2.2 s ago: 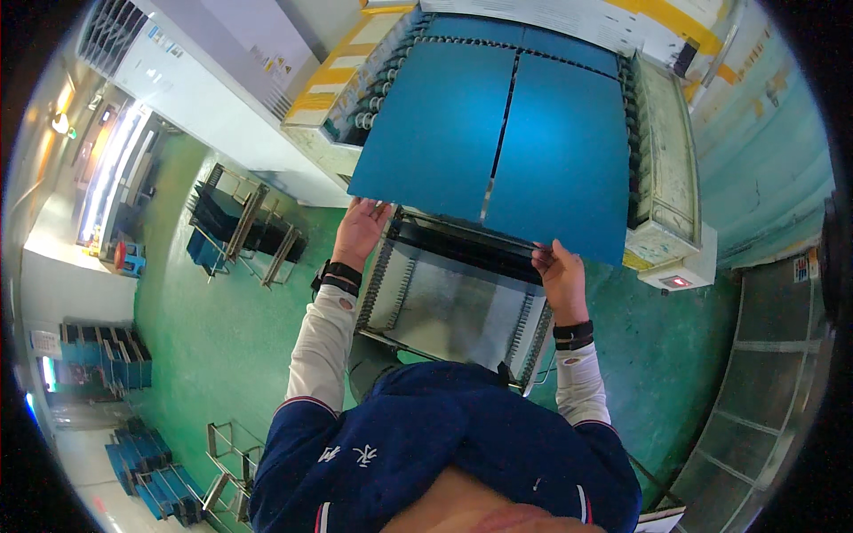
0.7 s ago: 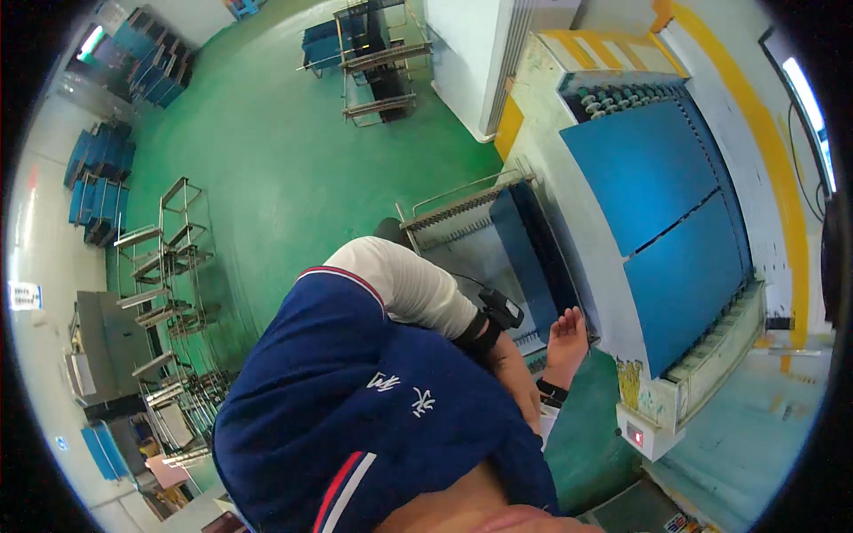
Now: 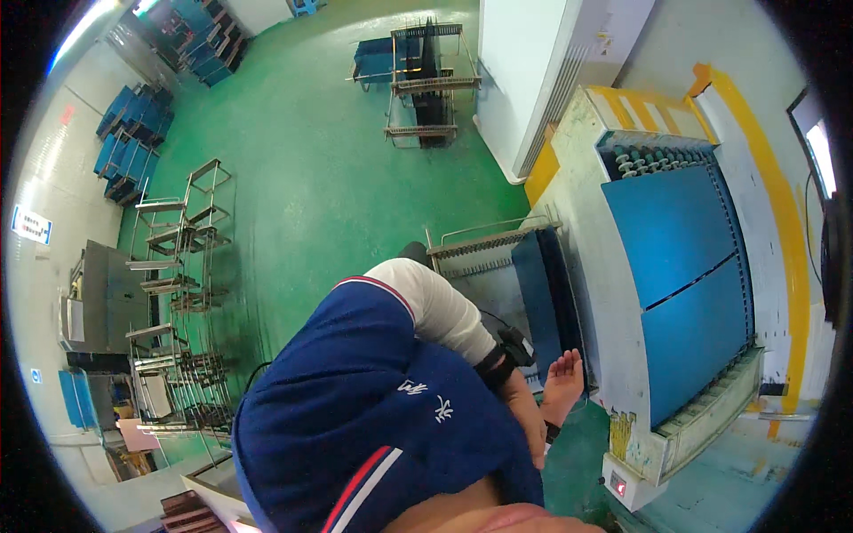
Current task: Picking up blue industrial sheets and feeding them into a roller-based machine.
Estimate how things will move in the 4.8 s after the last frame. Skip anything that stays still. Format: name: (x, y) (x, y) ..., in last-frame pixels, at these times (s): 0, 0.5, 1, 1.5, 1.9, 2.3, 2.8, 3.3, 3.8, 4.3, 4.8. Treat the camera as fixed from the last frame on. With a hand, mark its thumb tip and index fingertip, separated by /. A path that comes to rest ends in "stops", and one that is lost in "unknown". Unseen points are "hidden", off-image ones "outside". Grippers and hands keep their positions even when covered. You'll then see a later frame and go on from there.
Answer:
left hand: (539, 468)/(519, 476) (505, 438)/(501, 447) (509, 442)/(513, 445) (528, 451)/(522, 454) (530, 455)/(520, 458) (541, 461)/(523, 469) (536, 450)/(521, 455) (525, 465)/(526, 465) (529, 452)/(524, 451) (530, 469)/(534, 466) (540, 456)/(519, 451)
right hand: (582, 364)/(578, 352) (580, 358)/(574, 348) (580, 359)/(573, 350) (570, 354)/(563, 346) (582, 350)/(575, 341) (578, 349)/(571, 341) stops

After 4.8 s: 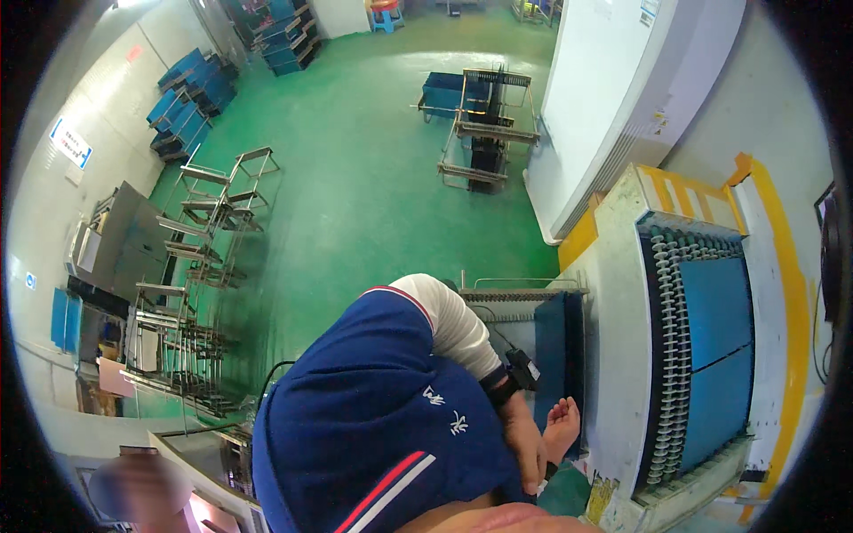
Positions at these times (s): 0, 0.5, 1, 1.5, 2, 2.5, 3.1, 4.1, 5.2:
left hand: (531, 495)/(511, 488) (522, 490)/(510, 493) (525, 484)/(518, 481) (394, 386)/(487, 399) (477, 380)/(503, 402) (463, 387)/(458, 389) (386, 369)/(398, 381) (390, 365)/(396, 367) (365, 371)/(374, 369)
right hand: (576, 408)/(571, 399) (575, 404)/(570, 396) (576, 403)/(570, 395) (573, 421)/(566, 415) (542, 470)/(517, 443) (510, 458)/(502, 456) (488, 484)/(482, 468) (531, 416)/(537, 413) (552, 398)/(557, 398)

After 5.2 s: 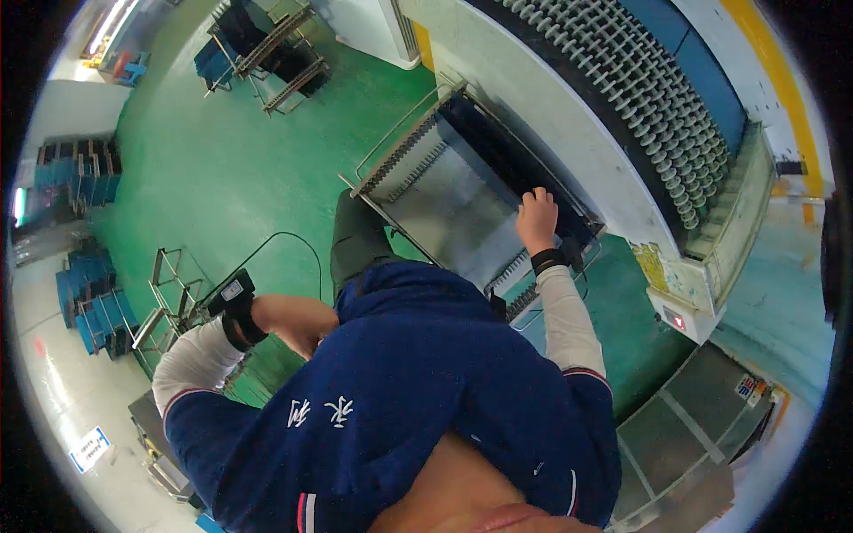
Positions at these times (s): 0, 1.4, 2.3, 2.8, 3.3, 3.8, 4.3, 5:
blue sheet: (507, 163) (549, 93) (545, 58) (546, 47) (564, 39) (567, 36) (607, 14) (607, 14)
blue sheet: (513, 160) (583, 108) (719, 211) (695, 183) (704, 169) (706, 167) (705, 119) (705, 119)
left hand: (324, 367)/(332, 355) (421, 120)/(438, 121) (418, 69)/(418, 68) (425, 52)/(425, 51) (448, 39)/(447, 39) (459, 32)/(459, 33) (436, 42)/(447, 53) (388, 220)/(390, 221)
right hand: (524, 204)/(528, 200) (628, 132)/(616, 126) (600, 243)/(585, 237) (638, 229)/(635, 228) (646, 221)/(645, 223) (648, 221)/(644, 223) (640, 233)/(631, 225) (569, 310)/(567, 307)

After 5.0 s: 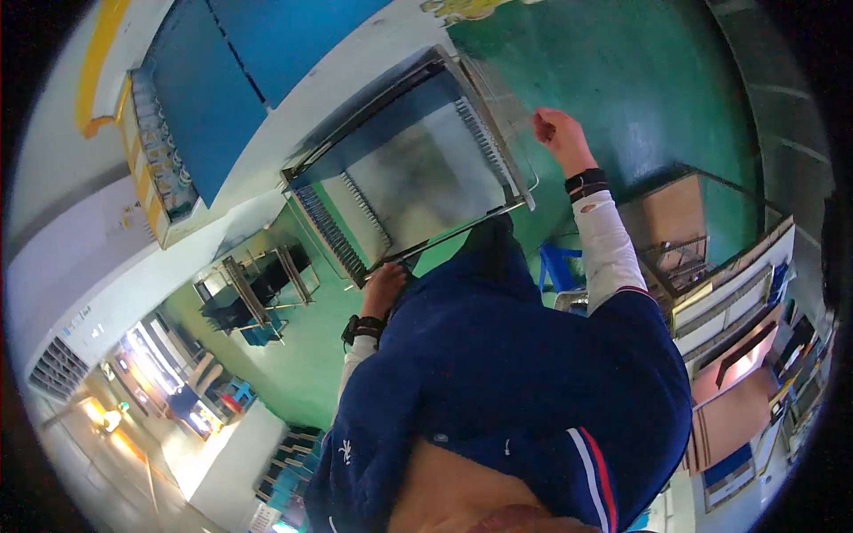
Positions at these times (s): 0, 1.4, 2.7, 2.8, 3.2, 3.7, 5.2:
blue sheet: hidden hidden (346, 158) (357, 144) (358, 145) (290, 134) (292, 191)
blue sheet: hidden hidden (346, 154) (356, 140) (356, 142) (290, 130) (293, 187)
left hand: (389, 268)/(394, 265) (393, 261)/(398, 258) (400, 246)/(403, 244) (415, 246)/(409, 243) (393, 236)/(398, 234) (367, 218)/(381, 215) (323, 291)/(320, 273)
right hand: (543, 110)/(539, 111) (546, 138)/(543, 138) (384, 128)/(356, 113) (380, 119)/(363, 107) (377, 116)/(379, 107) (318, 86)/(320, 67) (427, 164)/(420, 157)

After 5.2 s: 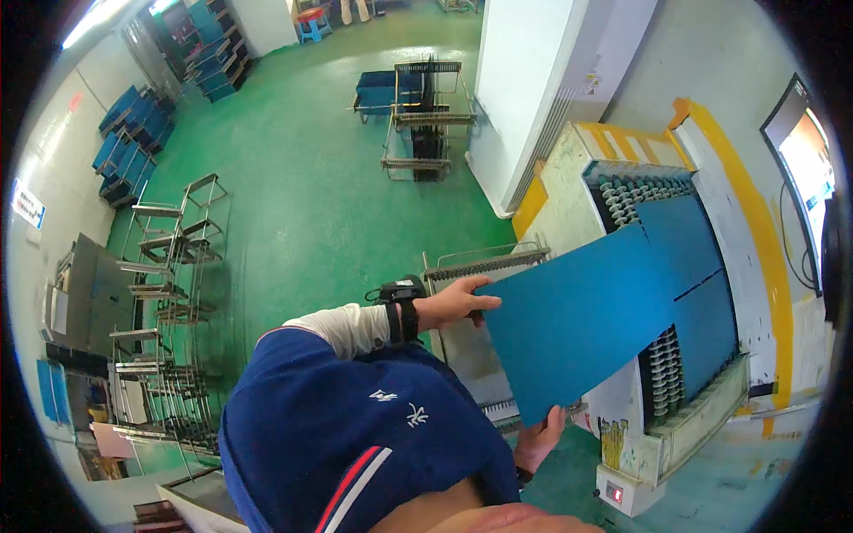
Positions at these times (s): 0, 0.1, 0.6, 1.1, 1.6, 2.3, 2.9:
blue sheet: (580, 320) (579, 319) (571, 318) (571, 309) (587, 310) (584, 270) (597, 264)
blue sheet: (582, 322) (582, 322) (574, 320) (574, 313) (590, 334) (617, 375) (629, 376)
left hand: (499, 303)/(496, 287) (498, 302)/(496, 285) (485, 292)/(487, 283) (491, 279)/(492, 270) (489, 249)/(493, 248) (498, 244)/(507, 242) (515, 236)/(521, 235)
right hand: (552, 411)/(552, 403) (551, 408)/(551, 401) (551, 411)/(545, 396) (524, 396)/(537, 387) (555, 433)/(556, 426) (538, 413)/(538, 404) (557, 424)/(560, 416)

